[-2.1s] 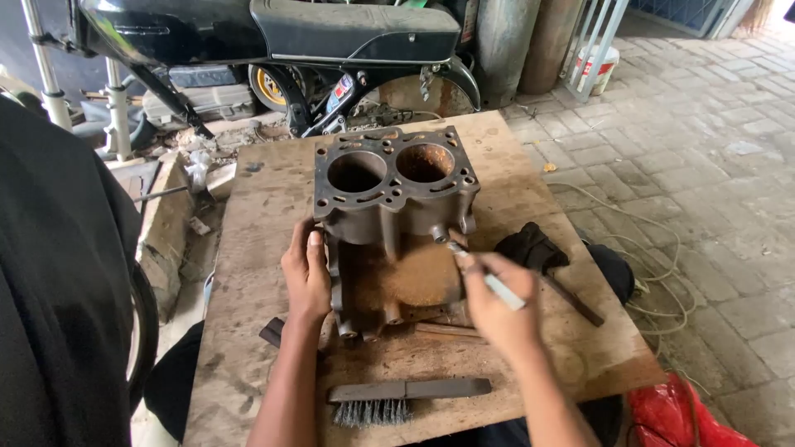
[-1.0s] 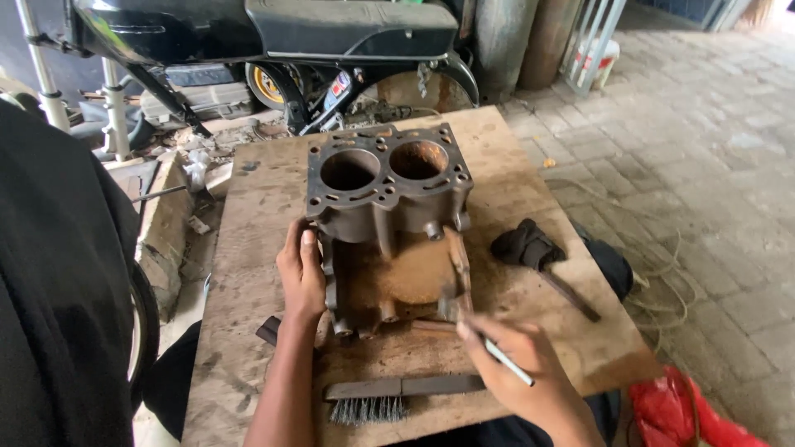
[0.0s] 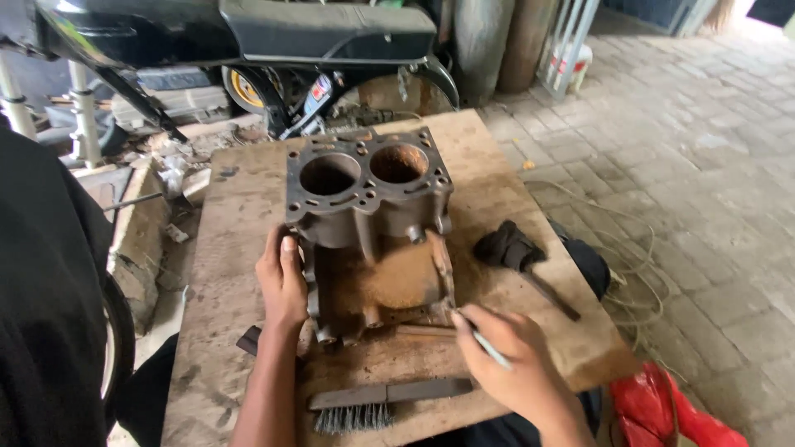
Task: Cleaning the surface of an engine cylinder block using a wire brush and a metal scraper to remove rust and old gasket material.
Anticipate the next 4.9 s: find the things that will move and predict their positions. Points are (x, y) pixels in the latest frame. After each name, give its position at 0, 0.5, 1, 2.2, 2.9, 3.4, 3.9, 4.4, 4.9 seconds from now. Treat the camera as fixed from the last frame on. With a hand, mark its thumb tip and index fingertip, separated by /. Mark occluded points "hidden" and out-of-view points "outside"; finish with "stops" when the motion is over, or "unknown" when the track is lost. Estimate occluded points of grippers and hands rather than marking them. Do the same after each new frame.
small brush with thin pale handle: (473, 333) (472, 340) (478, 347) (466, 339) (467, 330) (483, 317) (450, 335) stops
large dark wire brush: (389, 396) (389, 396) (389, 396) (389, 396) (389, 396) (389, 396) (383, 403) (425, 297) (400, 284)
right hand: (456, 326)/(460, 348) (458, 339)/(457, 321) (467, 341)/(464, 334) (455, 331)/(460, 321) (460, 326)/(452, 311) (496, 332)/(489, 290) (411, 413)/(413, 392) (442, 315)/(425, 279) (416, 299)/(397, 270)

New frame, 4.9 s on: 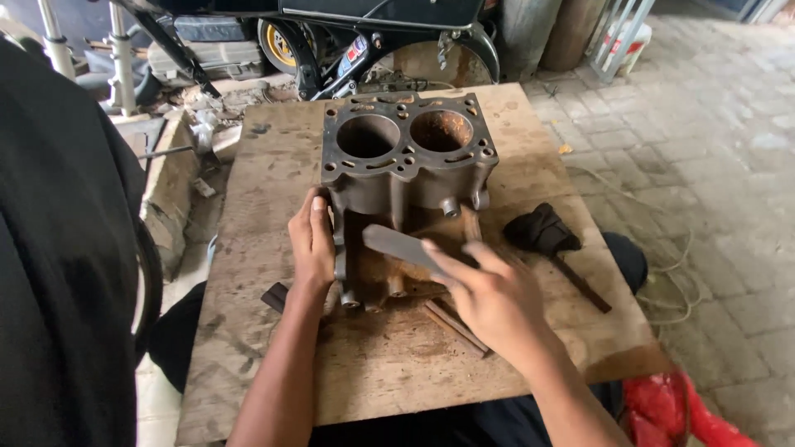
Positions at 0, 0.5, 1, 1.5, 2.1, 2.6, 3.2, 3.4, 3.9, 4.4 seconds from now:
large dark wire brush: (429, 258) (414, 263) (450, 269) (489, 281) (488, 274) (464, 276) (417, 270) (481, 295) (476, 285) (450, 270)
right hand: (444, 275)/(427, 244) (445, 282)/(420, 251) (477, 291)/(458, 257) (509, 304)/(501, 268) (507, 299)/(499, 267) (478, 299)/(468, 267) (434, 294)/(429, 260) (489, 317)/(491, 291) (492, 308)/(487, 280) (460, 293)/(456, 261)

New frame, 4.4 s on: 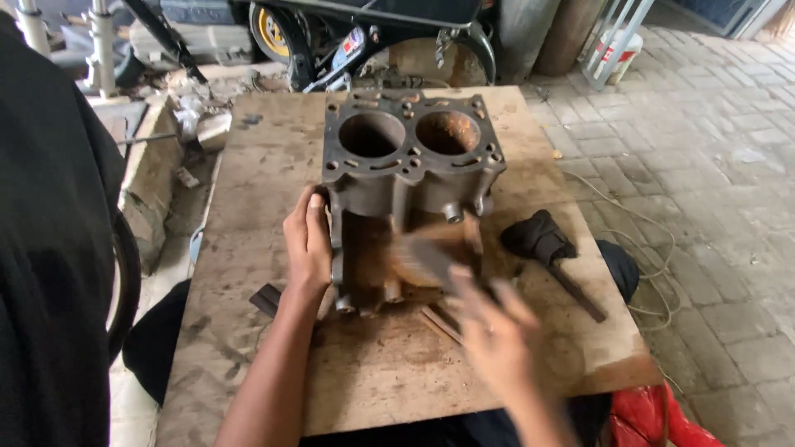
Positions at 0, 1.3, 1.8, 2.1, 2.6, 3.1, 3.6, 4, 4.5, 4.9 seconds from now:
large dark wire brush: (455, 276) (522, 282) (481, 256) (500, 248) (496, 257) (475, 257) (437, 247) (423, 259) (477, 240) (437, 255)
left hand: (314, 196)/(333, 210) (306, 199)/(328, 196) (311, 197)/(333, 197) (307, 197)/(333, 205) (310, 196)/(333, 201) (312, 194)/(334, 200) (314, 194)/(335, 201) (313, 198)/(331, 193) (311, 197)/(334, 202) (311, 197)/(336, 200)
right hand: (464, 299)/(463, 268) (539, 309)/(522, 278) (507, 276)/(473, 255) (527, 262)/(492, 243) (521, 281)/(496, 258) (504, 292)/(468, 254) (468, 268)/(425, 234) (458, 268)/(411, 246) (506, 269)/(472, 226) (471, 282)/(438, 243)

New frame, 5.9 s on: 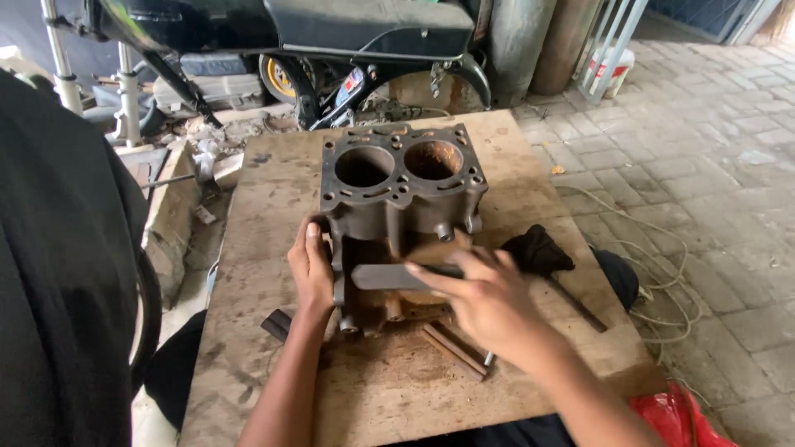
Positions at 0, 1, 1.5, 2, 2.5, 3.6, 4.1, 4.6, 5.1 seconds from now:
large dark wire brush: (422, 277) (502, 302) (535, 302) (473, 290) (474, 293) (502, 305) (466, 296) (486, 271) (464, 272)
right hand: (450, 289)/(406, 277) (513, 318)/(494, 289) (540, 327)/(541, 275) (475, 313)/(475, 270) (483, 316)/(477, 271) (524, 328)/(499, 280) (452, 313)/(455, 265) (478, 302)/(440, 255) (405, 276)/(422, 261)

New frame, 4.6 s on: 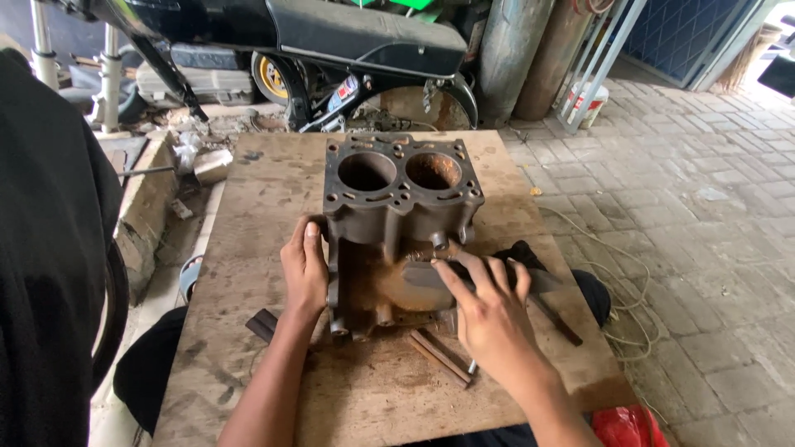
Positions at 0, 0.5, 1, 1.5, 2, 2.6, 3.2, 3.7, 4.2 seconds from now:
large dark wire brush: (478, 278) (457, 278) (447, 282) (430, 285) (445, 280) (443, 284) (476, 275) (503, 280) (472, 287)
right hand: (468, 308)/(436, 261) (401, 278)/(416, 266) (392, 289)/(398, 284) (371, 296)/(383, 281) (386, 289)/(396, 279) (381, 293)/(387, 286) (411, 285)/(416, 272) (446, 272)/(454, 266) (406, 288)/(414, 288)

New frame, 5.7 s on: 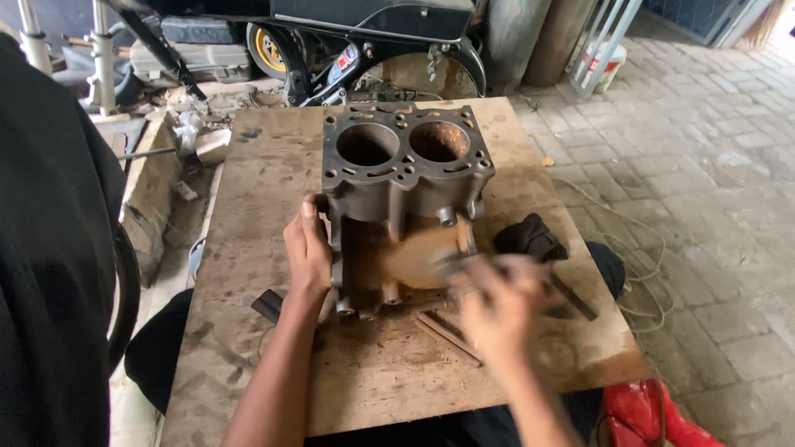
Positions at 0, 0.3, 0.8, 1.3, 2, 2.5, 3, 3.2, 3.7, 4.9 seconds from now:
large dark wire brush: (509, 278) (419, 296) (455, 275) (581, 309) (543, 309) stops
rust-brown folded abrasive strip: (448, 338) (448, 338) (448, 338) (448, 338) (459, 302) (461, 249) (413, 259) (453, 260) (402, 259) (480, 254)
right hand: (458, 271)/(466, 255) (355, 301)/(371, 277) (404, 283)/(414, 271) (524, 272)/(543, 266) (464, 325)/(455, 291) (458, 274)/(454, 242) (407, 273)/(402, 300) (434, 281)/(428, 280) (404, 294)/(385, 264) (458, 282)/(450, 247)

